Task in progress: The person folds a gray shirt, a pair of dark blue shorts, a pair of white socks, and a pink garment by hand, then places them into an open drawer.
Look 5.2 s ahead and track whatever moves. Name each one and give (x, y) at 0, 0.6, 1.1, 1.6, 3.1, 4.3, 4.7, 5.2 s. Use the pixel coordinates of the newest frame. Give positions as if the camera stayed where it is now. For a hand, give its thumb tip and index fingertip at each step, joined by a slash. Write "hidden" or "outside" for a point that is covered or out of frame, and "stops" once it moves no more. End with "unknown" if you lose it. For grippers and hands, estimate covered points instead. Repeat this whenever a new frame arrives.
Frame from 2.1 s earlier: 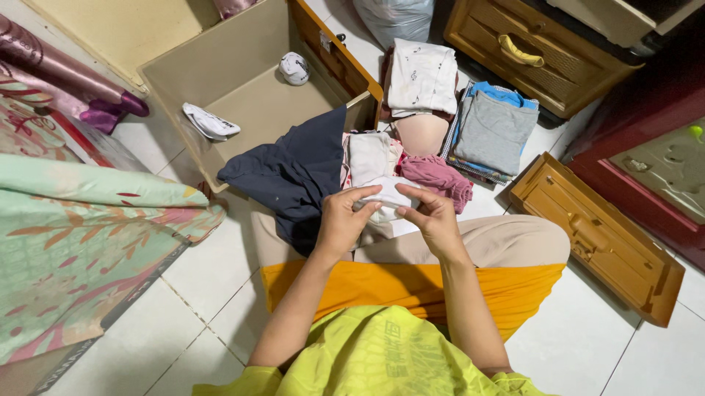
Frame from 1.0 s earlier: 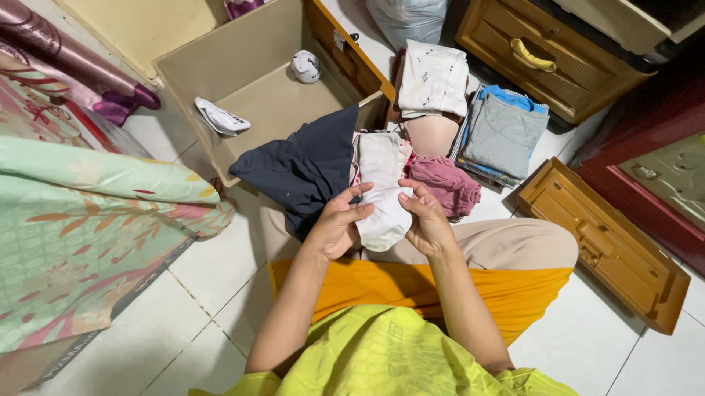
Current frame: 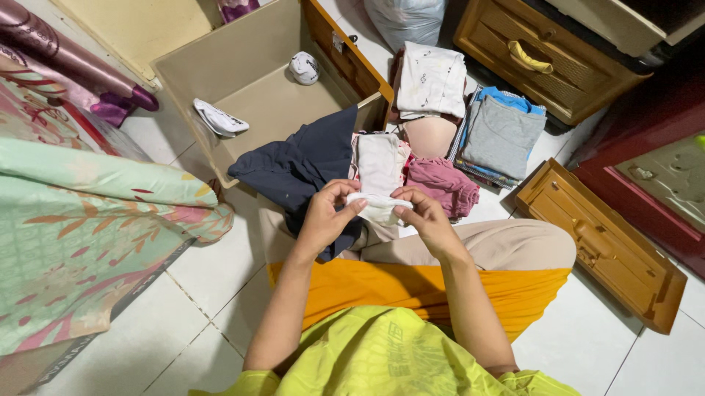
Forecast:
small plain white sock: (378, 205) (360, 190) (363, 201) (349, 199) (410, 229) stops
dark blue garment: (300, 171) (300, 171) (300, 171) (300, 171) (300, 171) (300, 174) (312, 173) (314, 177)
left hand: (365, 201)/(360, 198) (338, 183)/(349, 174) (351, 192)/(347, 191) (336, 193)/(338, 183) (395, 217)/(396, 217) (310, 200)/(286, 190) (328, 205)/(309, 192) (305, 199)/(279, 200)
right hand: (396, 210)/(394, 202) (407, 196)/(409, 177) (384, 193)/(378, 187) (371, 189)/(366, 177) (423, 227)/(428, 222) (322, 209)/(327, 187) (338, 206)/(339, 199) (319, 228)/(324, 232)

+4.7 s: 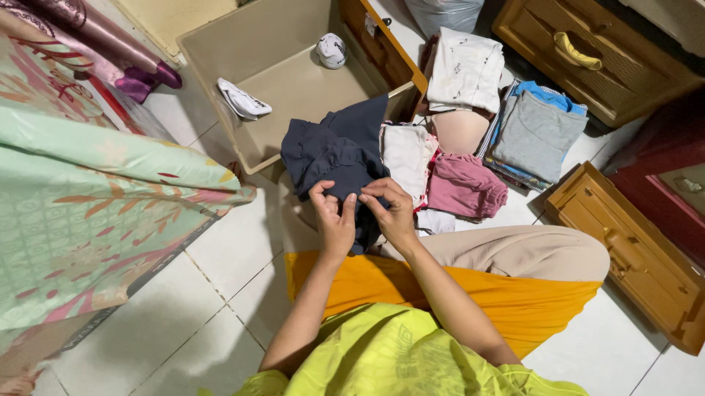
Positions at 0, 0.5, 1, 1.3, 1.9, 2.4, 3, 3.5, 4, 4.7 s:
dark blue garment: (338, 162) (340, 166) (345, 174) (370, 183) (427, 196) (459, 179) (389, 176) (381, 172) (400, 165) (426, 194)
left hand: (353, 196)/(334, 182) (328, 188)/(302, 187) (322, 179)/(312, 168) (429, 224)/(434, 187) (439, 238)/(434, 190) (297, 149)/(300, 135) (296, 170)/(306, 156) (276, 174)/(295, 155) (275, 172)/(302, 161) (343, 169)/(352, 156)
right hand: (363, 198)/(364, 190) (344, 220)/(348, 224) (424, 184)/(427, 207) (578, 194)/(579, 203) (539, 195)/(541, 187) (703, 225)/(684, 223) (498, 168)/(521, 154) (434, 145)/(452, 128) (534, 152)/(534, 150) (591, 169)/(583, 169)

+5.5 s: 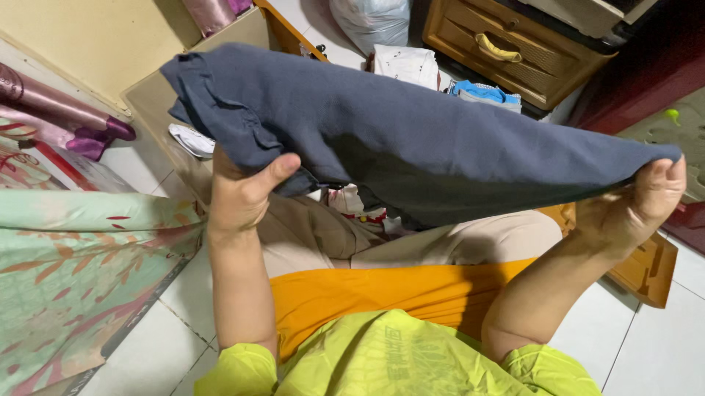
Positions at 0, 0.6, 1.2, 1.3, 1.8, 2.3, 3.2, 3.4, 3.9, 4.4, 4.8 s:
dark blue garment: (413, 143) (343, 85) (300, 218) (299, 228) (313, 244) (320, 243) (324, 247) (317, 250) (281, 232) (277, 250) (274, 262)
left hand: (293, 163)/(263, 113) (139, 66)/(79, 52) (204, 301)/(197, 288) (216, 316)/(215, 309) (250, 243)/(242, 237) (286, 187)/(276, 173) (321, 183)/(313, 180) (330, 181)/(334, 187) (232, 163)/(235, 174) (247, 189)/(257, 189) (305, 239)/(307, 229)
right hand: (664, 162)/(640, 170) (605, 79)/(592, 89) (397, 250)/(399, 251) (396, 267)/(394, 261) (376, 218)/(384, 220) (365, 175)/(360, 166) (354, 178)/(359, 166) (329, 205)/(328, 191) (339, 253)/(339, 242) (330, 332)/(298, 329) (319, 245)/(293, 210)

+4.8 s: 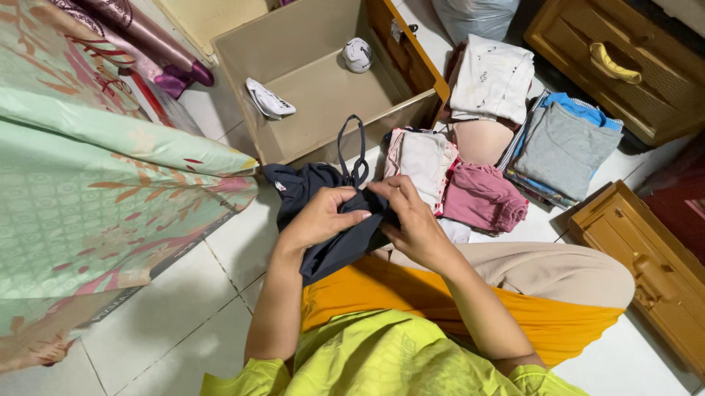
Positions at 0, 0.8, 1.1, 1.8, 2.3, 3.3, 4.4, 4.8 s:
dark blue garment: (336, 231) (351, 217) (360, 230) (375, 188) (383, 166) (347, 225) (338, 221) (335, 222)
left hand: (369, 217)/(371, 208) (322, 185)/(322, 153) (390, 232)/(385, 176) (413, 129)/(400, 107) (295, 181)/(296, 160) (263, 247)/(268, 213) (223, 247)/(233, 203) (229, 246)/(239, 198)
right hand: (385, 226)/(371, 186) (406, 211)/(408, 200) (400, 214)/(398, 200) (379, 213)/(374, 203) (467, 186)/(467, 177) (449, 168)/(460, 161) (418, 206)/(408, 206) (431, 208)/(424, 202)

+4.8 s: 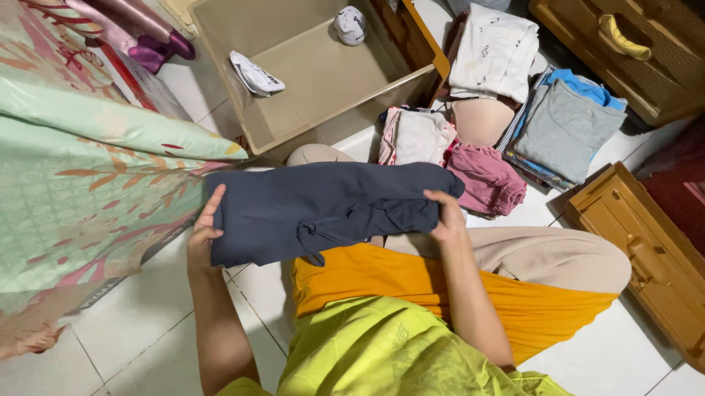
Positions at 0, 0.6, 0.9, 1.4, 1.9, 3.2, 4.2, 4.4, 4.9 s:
dark blue garment: (328, 209) (403, 199) (409, 196) (410, 195) (418, 190) (360, 204) (328, 204) (336, 200) (328, 208)
left hand: (217, 237)/(226, 186) (338, 198)/(329, 170) (373, 237)/(392, 221) (379, 211)/(390, 198) (418, 220)/(415, 191) (345, 191)/(342, 166) (298, 176)/(314, 182) (307, 179)/(317, 191) (308, 183)/(295, 173)
right hand: (427, 193)/(420, 187) (489, 184)/(495, 156) (492, 187)/(500, 159) (497, 185)/(503, 157) (485, 190)/(496, 160) (405, 195)/(402, 198) (333, 209)/(345, 171) (312, 223)/(312, 188) (321, 202)/(318, 172)

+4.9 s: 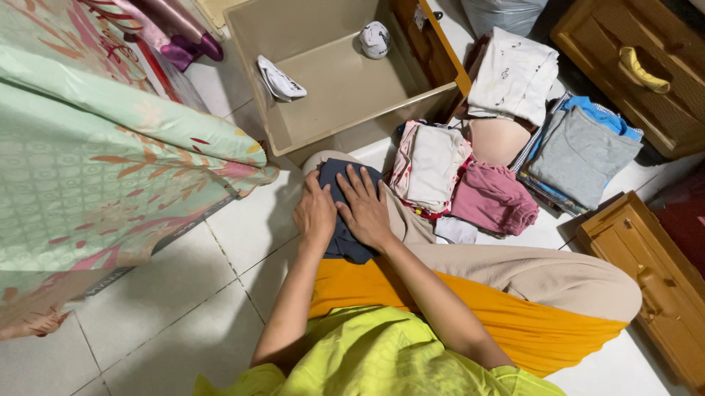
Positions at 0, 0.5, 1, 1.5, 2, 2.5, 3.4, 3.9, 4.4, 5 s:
dark blue garment: (345, 211) (348, 212) (348, 212) (353, 209) (355, 211) (454, 162) (533, 61) (534, 55) (533, 54) (513, 50)
left hand: (327, 186)/(315, 175) (332, 179)/(337, 163) (341, 169)/(328, 165) (340, 169)/(321, 164) (349, 200)/(340, 190) (443, 155)/(435, 134) (517, 63)/(508, 34) (530, 60)/(530, 37) (513, 88)/(517, 61) (300, 64)/(284, 65)
right hand: (338, 205)/(339, 175) (327, 240)/(342, 190) (327, 241)/(342, 190) (339, 284)/(326, 251) (383, 209)/(387, 197) (475, 176)/(476, 155) (537, 90)/(565, 66) (531, 68)/(540, 47) (531, 77)/(536, 60) (377, 103)/(376, 92)

